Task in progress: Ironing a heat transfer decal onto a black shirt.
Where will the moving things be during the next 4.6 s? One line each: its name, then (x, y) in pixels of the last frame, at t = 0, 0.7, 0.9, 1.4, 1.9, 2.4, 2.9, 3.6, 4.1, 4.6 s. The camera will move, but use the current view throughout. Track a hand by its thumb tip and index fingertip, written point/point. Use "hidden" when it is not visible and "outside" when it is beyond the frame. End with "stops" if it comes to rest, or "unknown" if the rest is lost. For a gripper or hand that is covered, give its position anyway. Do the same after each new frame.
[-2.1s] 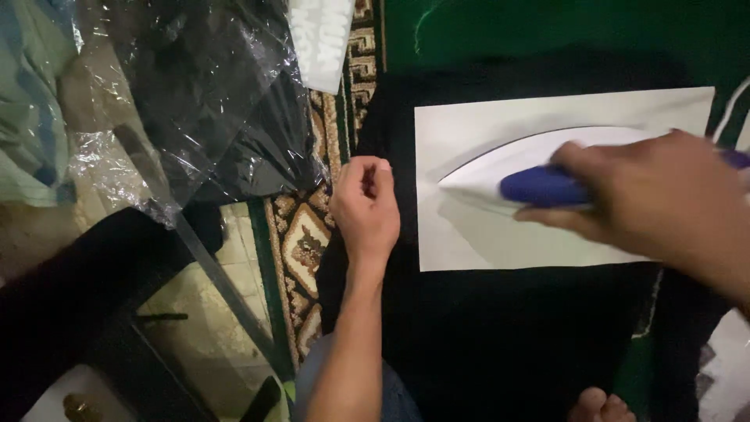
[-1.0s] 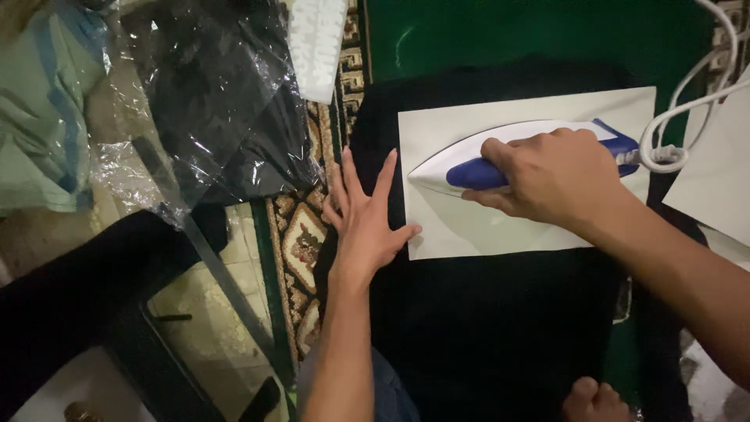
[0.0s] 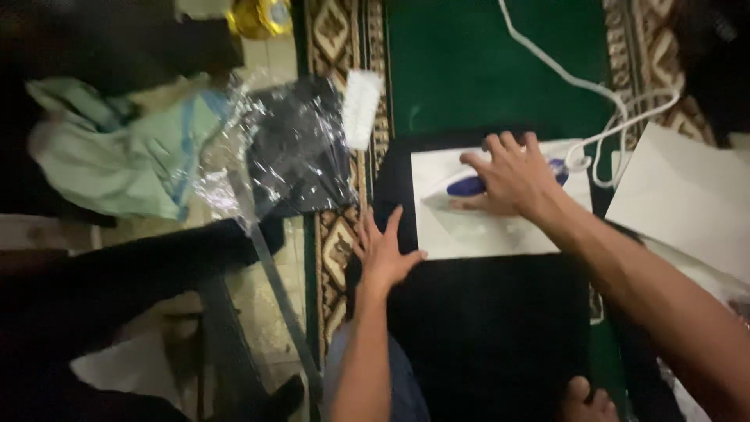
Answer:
white and blue clothes iron: (492, 188) (476, 151) stops
left hand: (425, 259)/(398, 207) (444, 309)/(426, 290) (455, 287)/(437, 265) (430, 267)/(412, 238) (417, 256)/(441, 238) (433, 263)/(450, 260) (445, 271)/(440, 272) (448, 275)/(463, 259) (447, 271)/(455, 256) (455, 284)/(461, 264)
right hand: (459, 209)/(468, 165) (474, 275)/(483, 258) (460, 294)/(467, 291) (462, 288)/(464, 296) (461, 298)/(457, 302) (471, 315)/(467, 297) (466, 310)/(457, 297) (470, 327)/(427, 276) (473, 308)/(432, 262) (475, 340)/(428, 278)

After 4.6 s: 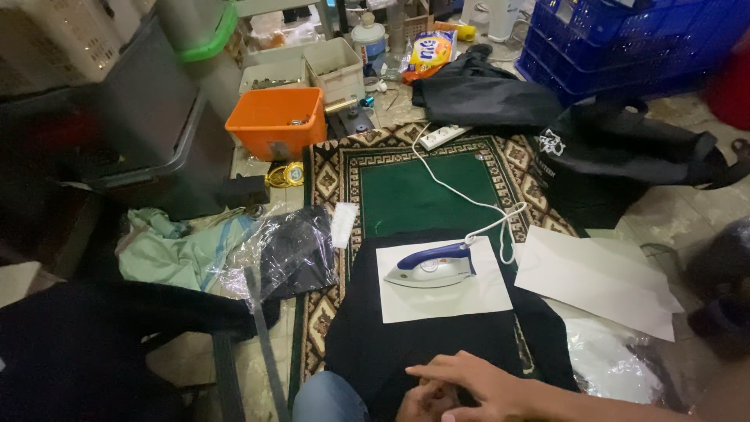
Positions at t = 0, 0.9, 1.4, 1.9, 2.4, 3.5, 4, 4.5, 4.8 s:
white and blue clothes iron: (431, 266) (431, 266) (431, 266) (431, 266) (431, 266) (443, 303) (442, 293) (446, 296) (452, 297)
left hand: (450, 396)/(455, 378) (421, 391)/(441, 372) (390, 385)/(436, 358) (403, 407)/(416, 356) (369, 368)/(412, 343) (421, 380)/(414, 390) (423, 384)/(424, 392) stops
right hand: (445, 416)/(409, 371) (443, 397)/(456, 397) (441, 411)/(461, 406) (446, 417)/(464, 410) (440, 405)/(457, 401) (460, 323)/(455, 292) (434, 318)/(458, 305) (441, 339)/(461, 322) (449, 343)/(473, 327)

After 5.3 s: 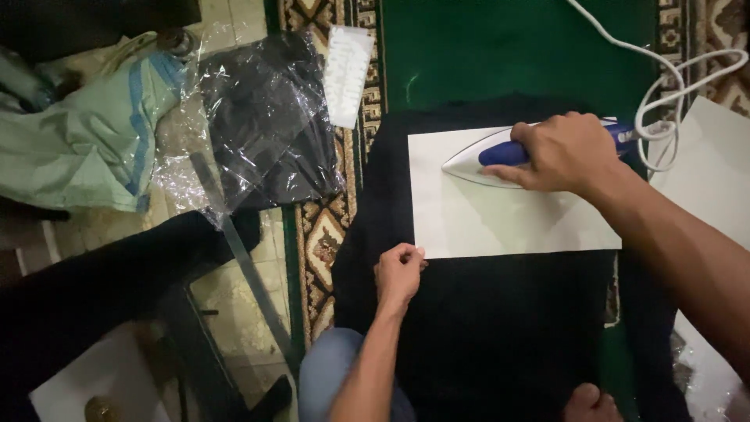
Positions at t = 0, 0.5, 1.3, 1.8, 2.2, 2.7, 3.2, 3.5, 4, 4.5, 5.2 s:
white and blue clothes iron: (533, 152) (532, 179) (497, 157) (495, 178) (510, 210) (531, 183) (523, 168) (521, 203) (510, 184) (500, 165) (522, 214)
right hand: (490, 177)/(524, 151) (489, 203)/(519, 177) (447, 178)/(482, 155) (447, 204)/(477, 177) (461, 234)/(496, 213) (486, 211)/(518, 188) (479, 183)/(512, 159) (477, 223)/(511, 206) (462, 206)/(497, 185) (451, 185)/(486, 164) (472, 239)/(504, 216)

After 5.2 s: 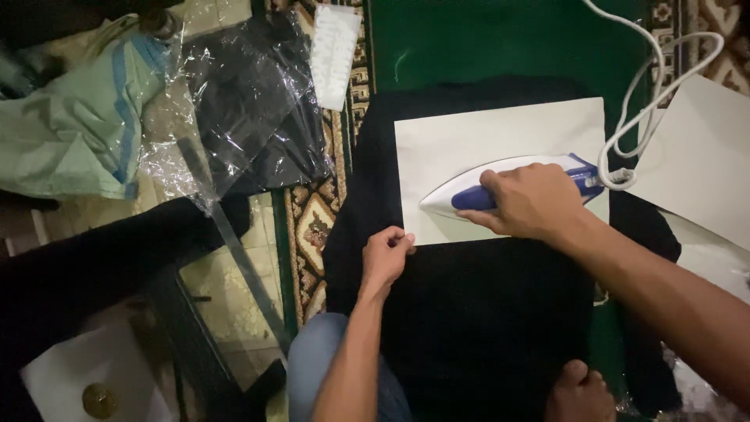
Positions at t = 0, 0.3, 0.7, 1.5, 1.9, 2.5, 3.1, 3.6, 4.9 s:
white and blue clothes iron: (511, 191) (522, 178) (527, 131) (507, 166) (496, 179) (488, 131) outside outside outside
right hand: (461, 217)/(493, 194) (473, 208)/(510, 188) (478, 156)/(515, 132) (460, 194)/(494, 173) (446, 207)/(485, 189) (480, 152)/(486, 122) outside outside (578, 147)/(608, 132)

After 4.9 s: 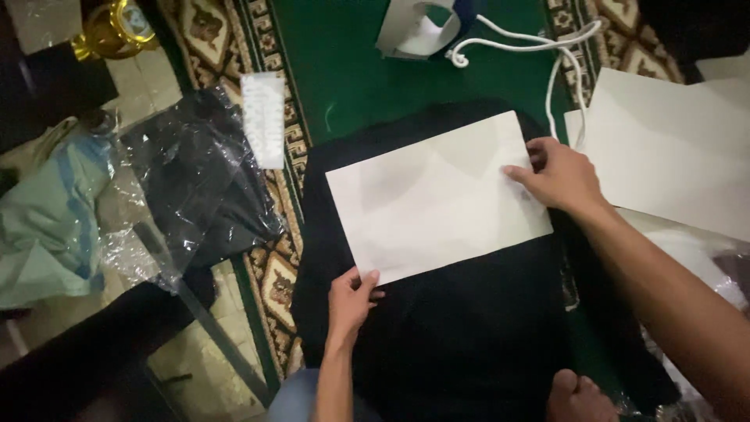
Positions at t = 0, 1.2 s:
white paper sheet: (437, 199) (644, 184)
left hand: (377, 272)/(380, 272) (361, 272)/(367, 285)
right hand: (505, 173)/(532, 152) outside

